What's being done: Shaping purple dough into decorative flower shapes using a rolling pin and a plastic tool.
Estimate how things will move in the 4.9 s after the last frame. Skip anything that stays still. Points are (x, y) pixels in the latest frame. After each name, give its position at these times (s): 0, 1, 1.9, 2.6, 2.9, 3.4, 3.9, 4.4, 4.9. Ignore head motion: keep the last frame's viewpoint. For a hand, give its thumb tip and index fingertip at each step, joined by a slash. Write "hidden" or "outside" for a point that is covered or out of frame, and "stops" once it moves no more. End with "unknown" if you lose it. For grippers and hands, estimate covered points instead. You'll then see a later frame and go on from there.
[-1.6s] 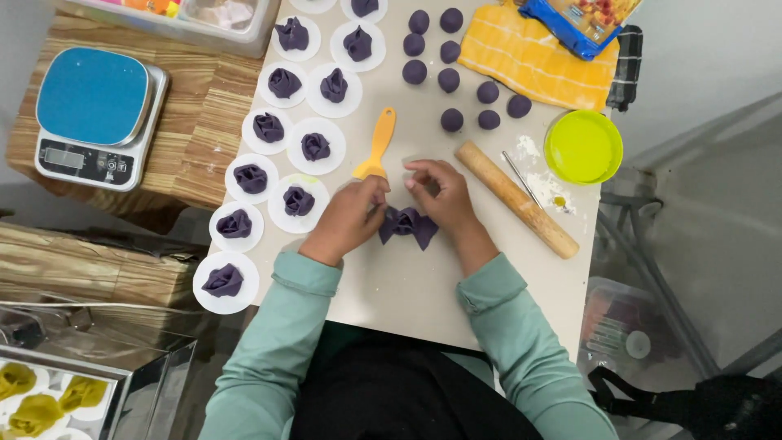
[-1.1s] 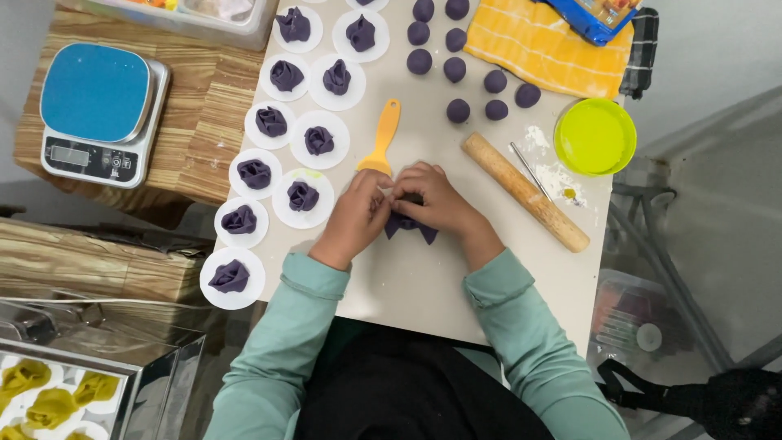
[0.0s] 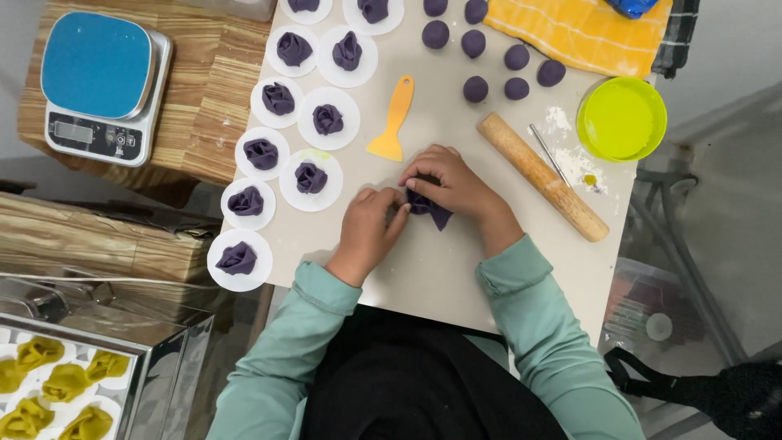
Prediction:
left hand: (406, 208)/(403, 205) (408, 217)/(409, 204) (411, 215)/(413, 189) (412, 217)/(418, 175) (419, 230)/(419, 174) (419, 234)/(414, 170) (417, 234)/(411, 180) (437, 240)/(417, 231) (426, 227)/(415, 227)
right hand: (403, 182)/(404, 186) (412, 181)/(411, 185) (424, 177)/(417, 163) (436, 169)/(432, 148) (446, 165)/(443, 156) (455, 199)/(458, 195) (439, 201)/(447, 198) (444, 197)/(436, 188) (438, 205)/(432, 198)

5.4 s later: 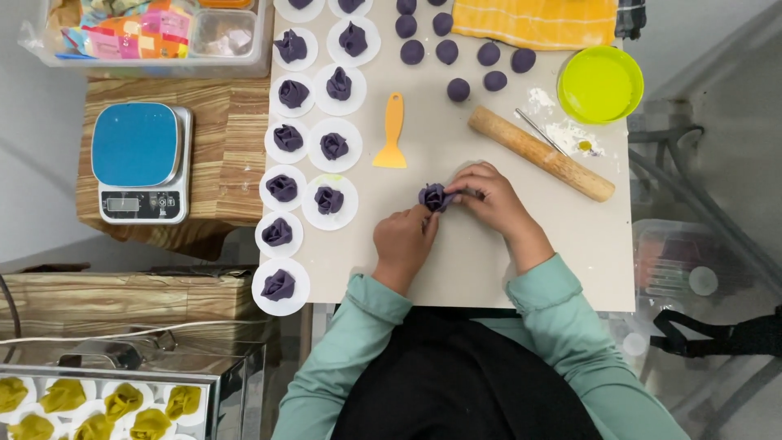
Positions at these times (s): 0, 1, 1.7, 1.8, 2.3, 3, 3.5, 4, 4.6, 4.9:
left hand: (433, 213)/(426, 217) (434, 215)/(422, 190) (433, 215)/(427, 179) (432, 215)/(428, 177) (432, 217)/(431, 177) (440, 224)/(427, 179) (441, 220)/(416, 177) (442, 220)/(417, 174) (443, 225)/(427, 175) (446, 226)/(429, 175)
right hand: (452, 195)/(447, 188) (453, 190)/(452, 186) (443, 192)/(444, 184) (442, 195)/(444, 185) (435, 209)/(442, 188) (433, 207)/(441, 186) (436, 211)/(435, 186) (438, 213)/(433, 184) (452, 180)/(452, 183) (447, 183)/(452, 191)

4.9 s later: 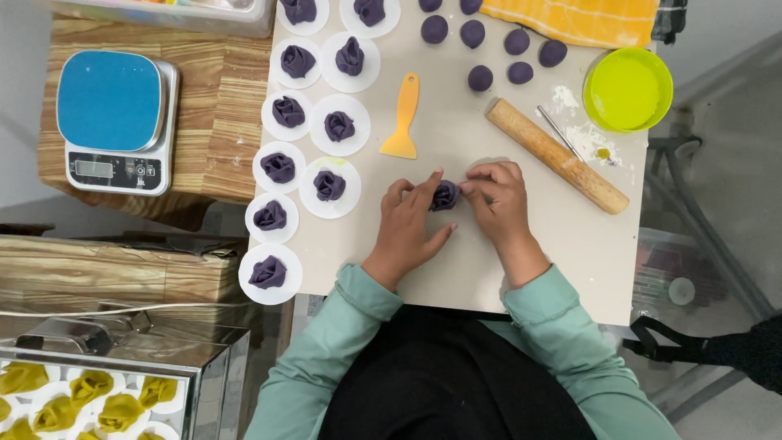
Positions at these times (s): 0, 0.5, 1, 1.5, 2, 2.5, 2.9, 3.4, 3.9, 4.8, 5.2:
orange plastic scraper: (403, 117) (403, 117) (403, 117) (418, 150) (425, 167) (425, 164) (435, 165) (500, 168) (488, 181) (479, 201) (488, 190)
left hand: (452, 226)/(440, 170) (454, 222)/(443, 174) (454, 222)/(435, 170) (413, 181)/(405, 164) (402, 184)/(395, 161) (402, 179)/(401, 166) (413, 170)/(412, 170) (457, 225)/(445, 163) (442, 230)/(446, 184) (441, 216)/(440, 185) (441, 219)/(439, 179)
right hand: (459, 181)/(461, 188) (456, 181)/(460, 187) (465, 177)/(460, 178) (474, 174)/(464, 175) (464, 174)/(464, 165) (466, 165)/(468, 151) (453, 157)/(460, 150) (538, 134)/(533, 130) (516, 149)/(514, 149) (494, 184)/(511, 184) (510, 170)/(525, 171)

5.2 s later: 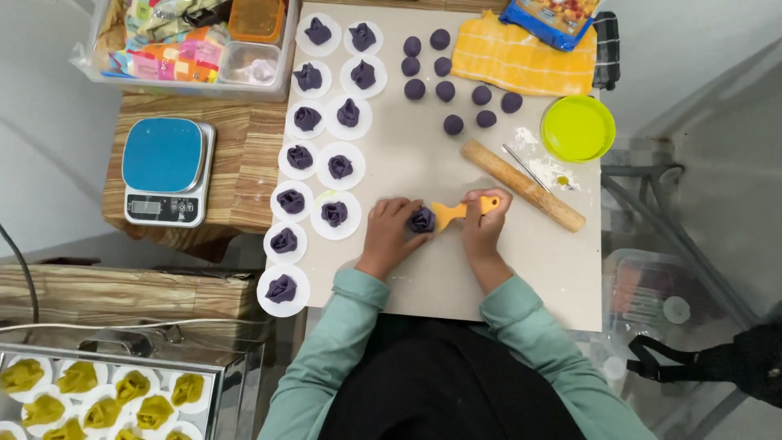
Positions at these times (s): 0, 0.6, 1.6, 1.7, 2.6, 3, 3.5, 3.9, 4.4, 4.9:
purple dough flower: (422, 220) (414, 221) (403, 215) (404, 215) (399, 214) (400, 214) (398, 213) (401, 212) (411, 204) (383, 110)
orange plastic scraper: (459, 210) (446, 211) (443, 209) (442, 207) (444, 199) (439, 198) (436, 199) (414, 198) stops
left hand: (425, 236)/(420, 203) (420, 235)/(417, 206) (410, 222)/(404, 194) (410, 221)/(405, 194) (407, 218)/(398, 194) (409, 219)/(401, 196) (409, 219)/(400, 195) (407, 221)/(396, 191) (400, 223)/(388, 182) (384, 208)/(363, 174)
right hand: (477, 193)/(489, 194) (451, 193)/(463, 191) (448, 190)/(463, 188) (444, 190)/(460, 185) (461, 190)/(476, 185) (443, 193)/(452, 188) (430, 195)/(439, 189) (402, 226)/(407, 194) (407, 215)/(412, 188) (378, 122)/(381, 98)

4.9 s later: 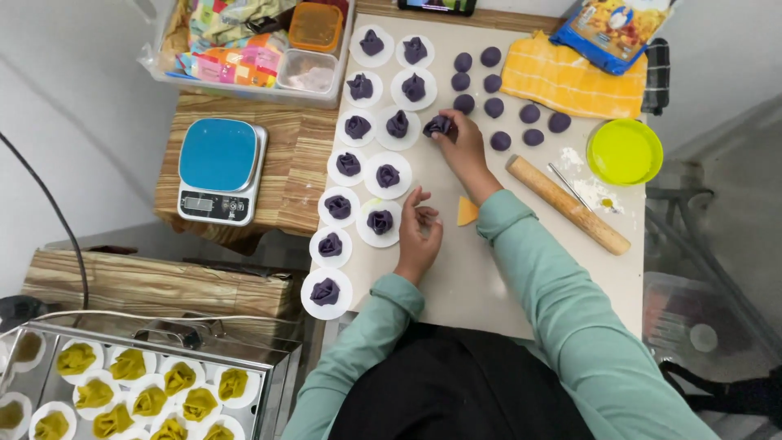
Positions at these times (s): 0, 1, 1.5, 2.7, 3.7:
purple dough ball: (464, 104) (460, 103) (459, 105) (447, 227) (464, 224)
left hand: (436, 222)/(419, 188) (435, 222)/(422, 191) (432, 222)/(421, 193) (458, 232)/(452, 236) (459, 237)/(451, 221)
right hand: (434, 138)/(439, 115) (457, 107)/(455, 98) (459, 107)/(458, 100) (446, 237)/(454, 212) (471, 229)/(465, 220)

